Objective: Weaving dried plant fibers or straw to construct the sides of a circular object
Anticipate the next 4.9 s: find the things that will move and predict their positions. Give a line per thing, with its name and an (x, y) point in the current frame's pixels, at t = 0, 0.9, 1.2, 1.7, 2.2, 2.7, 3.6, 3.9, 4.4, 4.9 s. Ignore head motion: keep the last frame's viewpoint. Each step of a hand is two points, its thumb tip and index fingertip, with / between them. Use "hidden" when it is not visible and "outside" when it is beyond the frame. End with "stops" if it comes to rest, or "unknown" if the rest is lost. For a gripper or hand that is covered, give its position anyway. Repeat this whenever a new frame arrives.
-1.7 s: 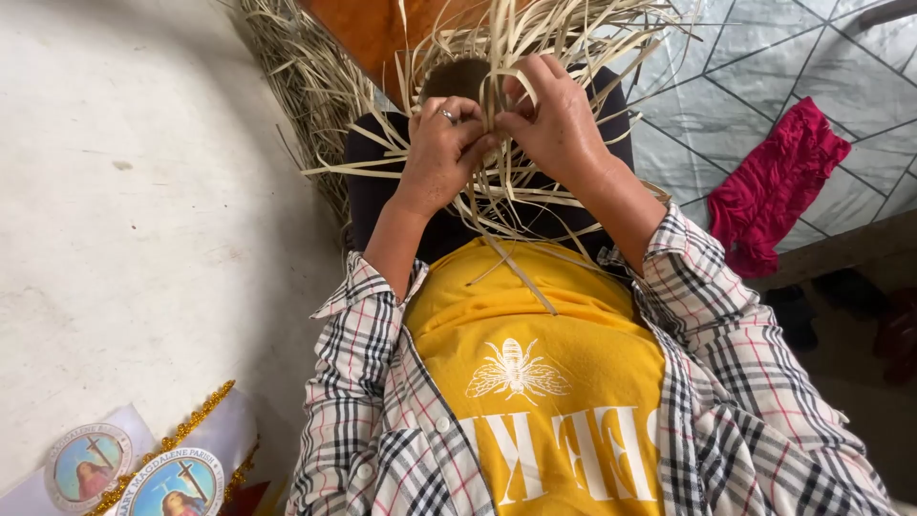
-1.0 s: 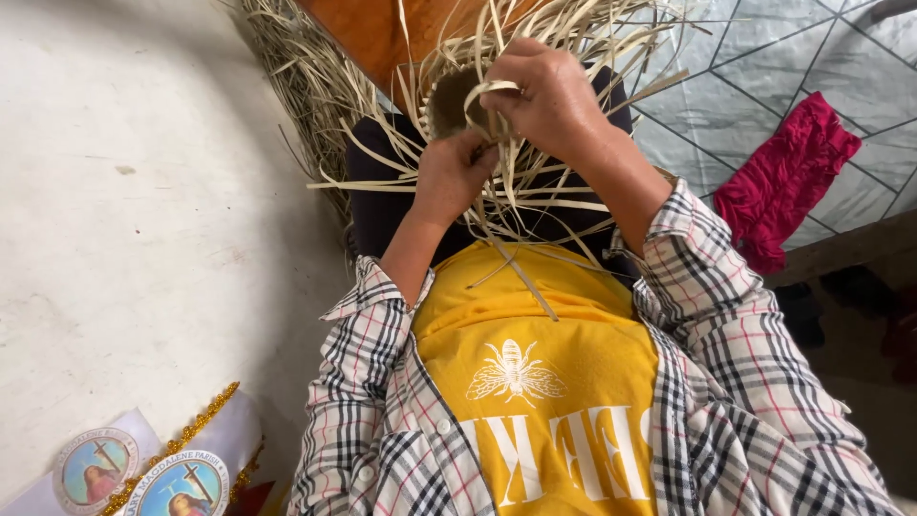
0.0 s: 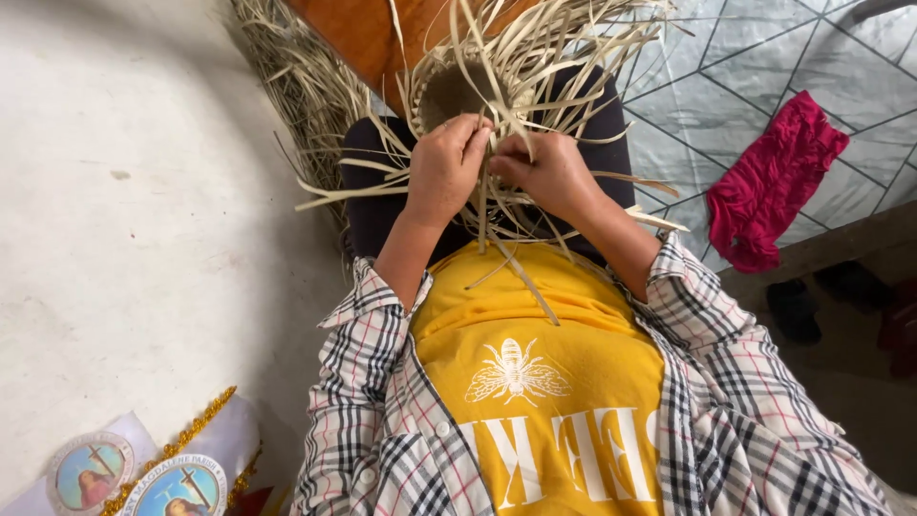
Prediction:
partly woven round straw basket: (460, 100) (457, 111) (456, 112) (467, 118) (464, 109) (471, 103) (466, 109) (462, 102) (465, 114) (467, 106)
left hand: (488, 127)/(490, 127) (491, 151)/(488, 145) (493, 157)/(495, 141) (497, 168)/(497, 139) (496, 145)/(507, 137) (502, 127)/(504, 133) (499, 162)/(496, 152) (498, 140)/(495, 129) (511, 154)/(505, 141) (500, 144)/(508, 138)
right hand: (491, 164)/(494, 164) (491, 108)/(500, 114) (490, 129)/(487, 119) (514, 115)/(520, 108) (519, 188)/(518, 192) (529, 141)/(528, 139) (500, 104)/(498, 112) (523, 106)/(520, 98) (490, 96)/(488, 91) (527, 181)/(522, 184)

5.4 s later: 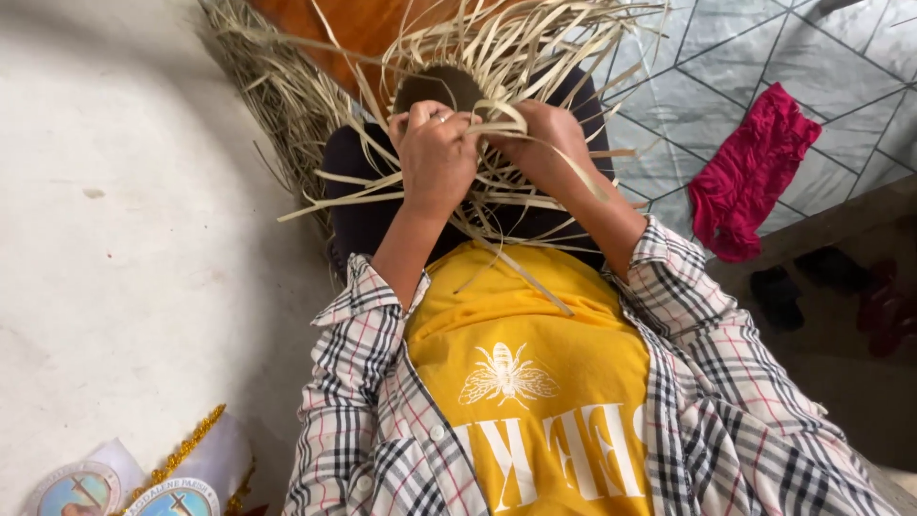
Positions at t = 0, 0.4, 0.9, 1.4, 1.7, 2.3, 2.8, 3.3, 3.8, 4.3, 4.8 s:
left hand: (476, 123)/(478, 125) (474, 129)/(475, 124) (478, 140)/(480, 127) (469, 125)/(470, 126) (475, 119)/(471, 127) (494, 149)/(475, 146) (487, 118)/(474, 119) (468, 107)/(461, 112) (446, 92)/(449, 93) (481, 124)/(475, 119) (488, 127)/(479, 105)
right hand: (488, 141)/(498, 127) (517, 143)/(504, 130) (493, 124)/(495, 130) (514, 74)/(511, 69) (486, 98)/(481, 101) (485, 82)/(481, 89) (518, 157)/(501, 164) (532, 121)/(531, 123) (508, 104)/(511, 99) (506, 75)/(499, 96) (424, 177)/(433, 158)

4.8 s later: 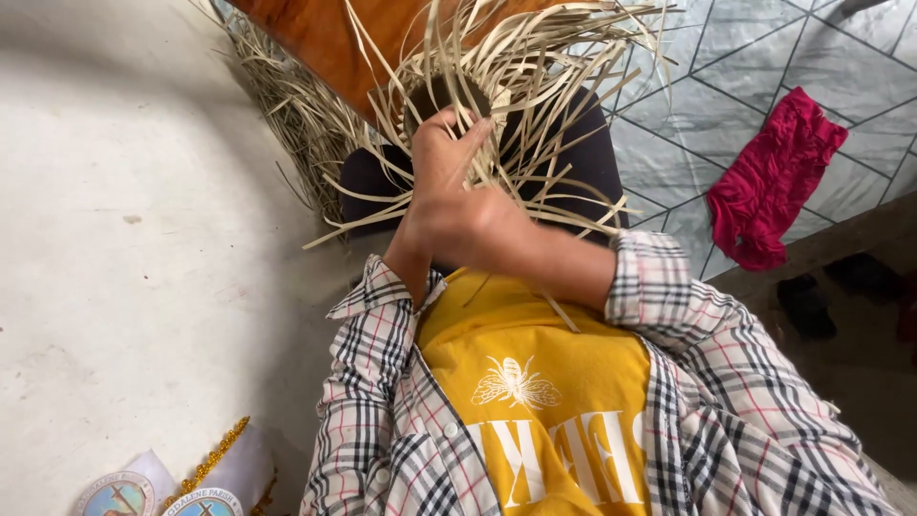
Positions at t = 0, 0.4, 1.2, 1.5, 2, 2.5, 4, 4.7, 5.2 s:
partly woven round straw basket: (450, 109) (442, 115) (437, 115) (436, 117) (434, 115) (436, 122) (429, 127) (438, 137) (438, 137)
left hand: (490, 144)/(482, 124) (445, 177)/(429, 196) (427, 128)/(423, 135) (284, 155)/(284, 162) (460, 141)/(439, 131) (458, 153)/(443, 165) (448, 166)/(438, 168) (420, 189)/(413, 185) (412, 198)/(403, 199)
right hand: (427, 192)/(435, 174) (480, 128)/(472, 125) (481, 130)/(476, 130) (484, 130)/(481, 131) (479, 131)/(474, 127) (488, 108)/(460, 63) (468, 131)/(451, 152) (476, 136)/(468, 143) (477, 128)/(473, 141)

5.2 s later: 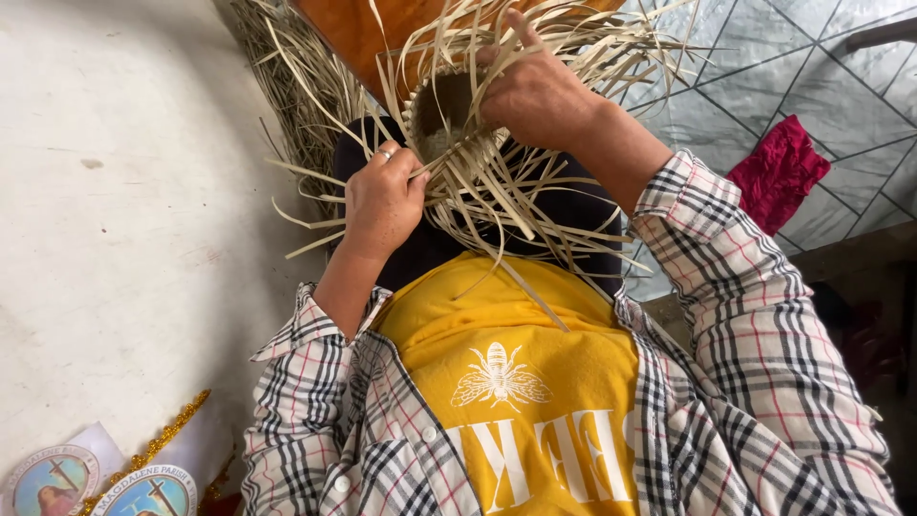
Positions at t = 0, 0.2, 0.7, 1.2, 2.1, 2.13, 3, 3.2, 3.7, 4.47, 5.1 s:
left hand: (420, 176)/(412, 177) (420, 178)/(410, 178) (428, 181)/(420, 166) (425, 181)/(416, 180) (446, 187)/(438, 168) (454, 184)/(443, 169) (450, 170)/(446, 168) (455, 176)/(454, 175) (457, 174)/(458, 170) (455, 179)/(452, 177) (467, 176)/(470, 169)
right hand: (495, 111)/(488, 125) (486, 108)/(482, 119) (498, 124)/(485, 130) (513, 128)/(493, 136) (510, 128)/(486, 133) (511, 129)/(485, 135) (520, 120)/(494, 136) (526, 118)/(493, 129) (510, 119)/(488, 124) (517, 169)/(491, 133) (465, 170)/(465, 161)

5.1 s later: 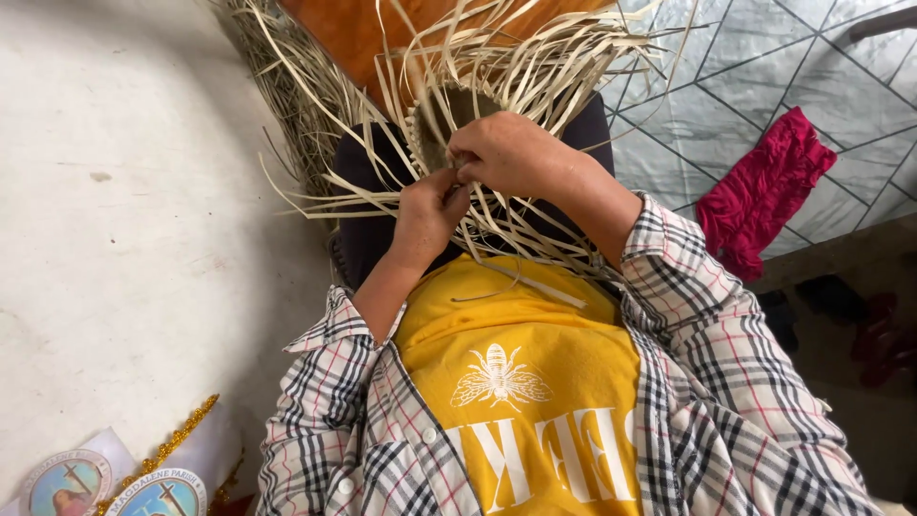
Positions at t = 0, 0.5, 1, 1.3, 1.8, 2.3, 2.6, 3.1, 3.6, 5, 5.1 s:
partly woven round straw basket: (456, 126) (452, 126) (452, 122) (452, 122) (456, 122) (451, 116) (445, 113) (447, 109) (447, 112) (450, 115) (451, 118)
left hand: (462, 180)/(466, 174) (464, 178)/(473, 172) (460, 179)/(466, 176) (459, 176)/(466, 168) (464, 166)/(460, 169) (478, 167)/(467, 167) (464, 174)/(454, 170) (464, 156)/(455, 162) (459, 158)/(467, 156) (478, 159)/(475, 147) (479, 161)/(475, 149)
right hand: (460, 174)/(460, 165) (483, 204)/(493, 213) (472, 208)/(468, 204) (474, 187)/(490, 188) (475, 185)/(479, 184) (477, 153)/(481, 165) (517, 178)/(524, 166) (460, 140)/(462, 132) (491, 180)/(492, 178) (482, 133)/(482, 132) (480, 133)/(480, 134)

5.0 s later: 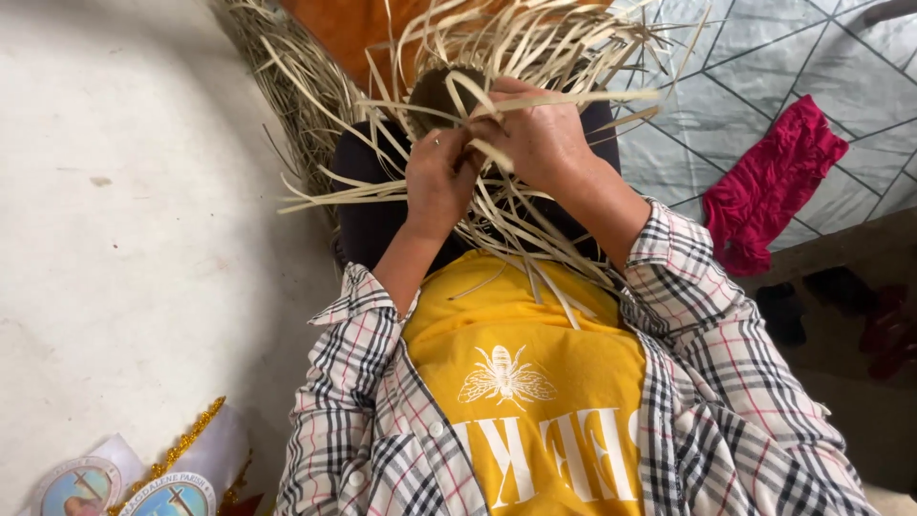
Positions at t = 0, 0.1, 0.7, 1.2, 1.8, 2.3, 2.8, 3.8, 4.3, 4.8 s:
left hand: (480, 152)/(477, 140) (481, 154)/(477, 142) (465, 142)/(475, 140) (461, 133)/(467, 137) (465, 132)/(470, 140) (483, 147)/(476, 149) (491, 153)/(489, 140) (469, 130)/(471, 131) (487, 146)/(485, 127) (472, 146)/(485, 129)
right hand: (484, 126)/(484, 125) (482, 126)/(482, 126) (489, 179)/(487, 179) (486, 158)/(495, 142) (478, 167)/(482, 162) (510, 118)/(516, 104) (493, 121)/(493, 122) (500, 165)/(496, 164) (492, 117)/(491, 126) (505, 117)/(497, 96)

